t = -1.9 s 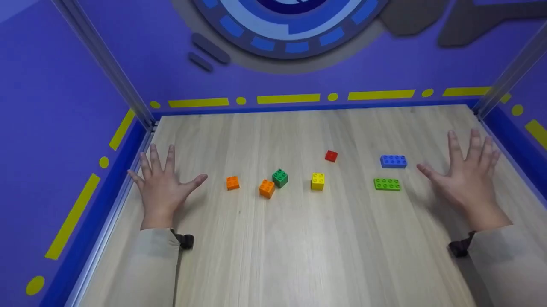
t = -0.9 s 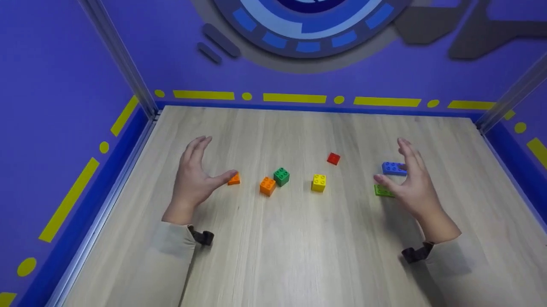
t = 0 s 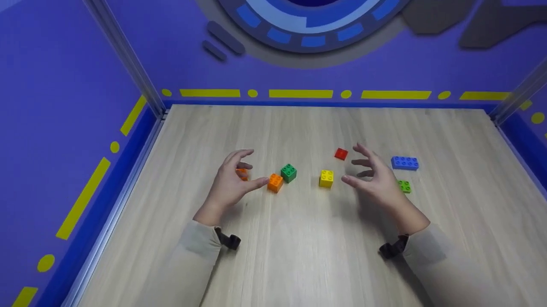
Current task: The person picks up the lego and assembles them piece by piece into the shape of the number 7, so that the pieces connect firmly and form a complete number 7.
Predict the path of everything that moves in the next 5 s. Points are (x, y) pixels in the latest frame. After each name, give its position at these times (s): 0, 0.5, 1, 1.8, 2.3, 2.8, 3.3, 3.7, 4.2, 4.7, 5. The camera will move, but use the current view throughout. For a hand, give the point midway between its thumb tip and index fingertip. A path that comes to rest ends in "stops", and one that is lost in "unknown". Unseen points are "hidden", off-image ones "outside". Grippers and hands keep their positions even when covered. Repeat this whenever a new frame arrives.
yellow square brick: (327, 178) (327, 178) (327, 178) (322, 184) (317, 195) (314, 205) (311, 210) (311, 212) (311, 215) stops
tall orange square brick: (275, 182) (275, 182) (275, 182) (276, 184) (282, 183) (292, 187) (300, 192) (306, 198) (311, 203) stops
left hand: (264, 168) (273, 177) (276, 182) (280, 187) (285, 187) (293, 191) (303, 197) (308, 203) (311, 207) stops
right hand: (351, 162) (336, 171) (331, 177) (326, 186) (322, 197) (319, 207) (317, 213) (315, 214) stops

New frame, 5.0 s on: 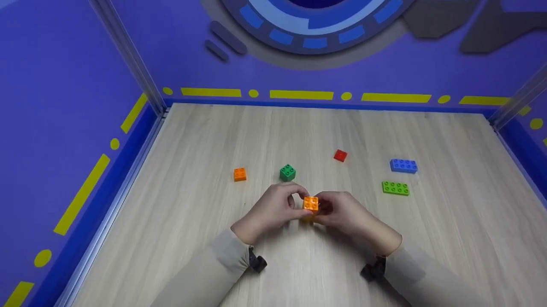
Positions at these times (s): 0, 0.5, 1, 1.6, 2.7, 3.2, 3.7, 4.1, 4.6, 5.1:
dark green square brick: (287, 172) (287, 172) (287, 172) (288, 172) (287, 172) (294, 173) (304, 181) (308, 190) (312, 197) (313, 199)
left hand: (314, 210) (313, 210) (314, 211) (291, 176) (289, 176) (295, 178) (303, 184) (308, 194) (311, 200) (314, 201)

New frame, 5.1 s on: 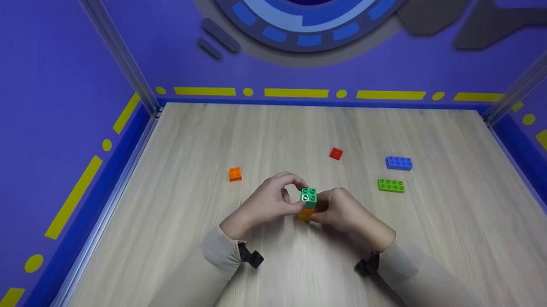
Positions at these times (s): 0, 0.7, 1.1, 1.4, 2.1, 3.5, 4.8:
lime green flat plate: (391, 185) (391, 185) (391, 185) (391, 185) (391, 185) (389, 177) (335, 179)
right hand: (308, 218) (310, 218) (312, 218) (324, 208) (390, 178) (392, 184) (341, 186)

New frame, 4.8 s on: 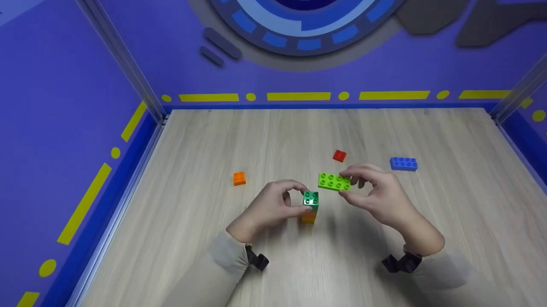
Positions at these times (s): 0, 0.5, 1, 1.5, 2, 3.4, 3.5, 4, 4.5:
dark green square brick: (311, 200) (311, 200) (311, 200) hidden hidden (312, 209) (314, 210) (321, 210) (320, 209)
lime green flat plate: (334, 182) (314, 189) (304, 194) (304, 196) (303, 196) (309, 197) (309, 198) (315, 198) (317, 197)
left hand: (313, 205) (313, 205) (312, 205) (314, 205) (313, 206) (315, 166) (316, 163) (322, 160) (334, 155)
right hand: (344, 188) (323, 196) (312, 200) (312, 201) (311, 202) (316, 204) (316, 204) (323, 204) (324, 204)

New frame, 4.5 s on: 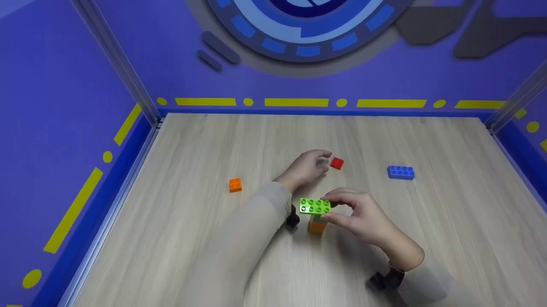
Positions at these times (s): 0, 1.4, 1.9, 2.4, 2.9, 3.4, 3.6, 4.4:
small red square plate: (337, 163) (308, 163) (291, 181) (289, 194) (293, 202) stops
left hand: (332, 163) (310, 168) (293, 186) (291, 199) (294, 208) (296, 208) (299, 208) (305, 211)

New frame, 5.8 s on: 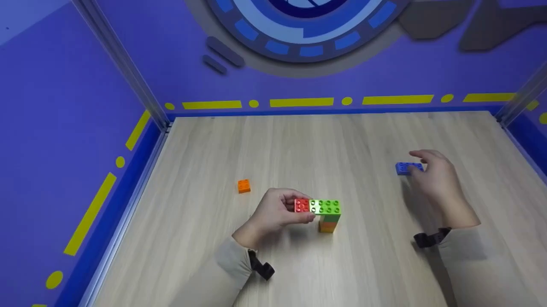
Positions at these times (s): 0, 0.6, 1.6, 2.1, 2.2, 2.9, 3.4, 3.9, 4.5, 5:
blue rectangular brick: (409, 169) (403, 170) (323, 196) (311, 203) stops
right hand: (412, 162) (411, 173) (334, 201) (322, 207) stops

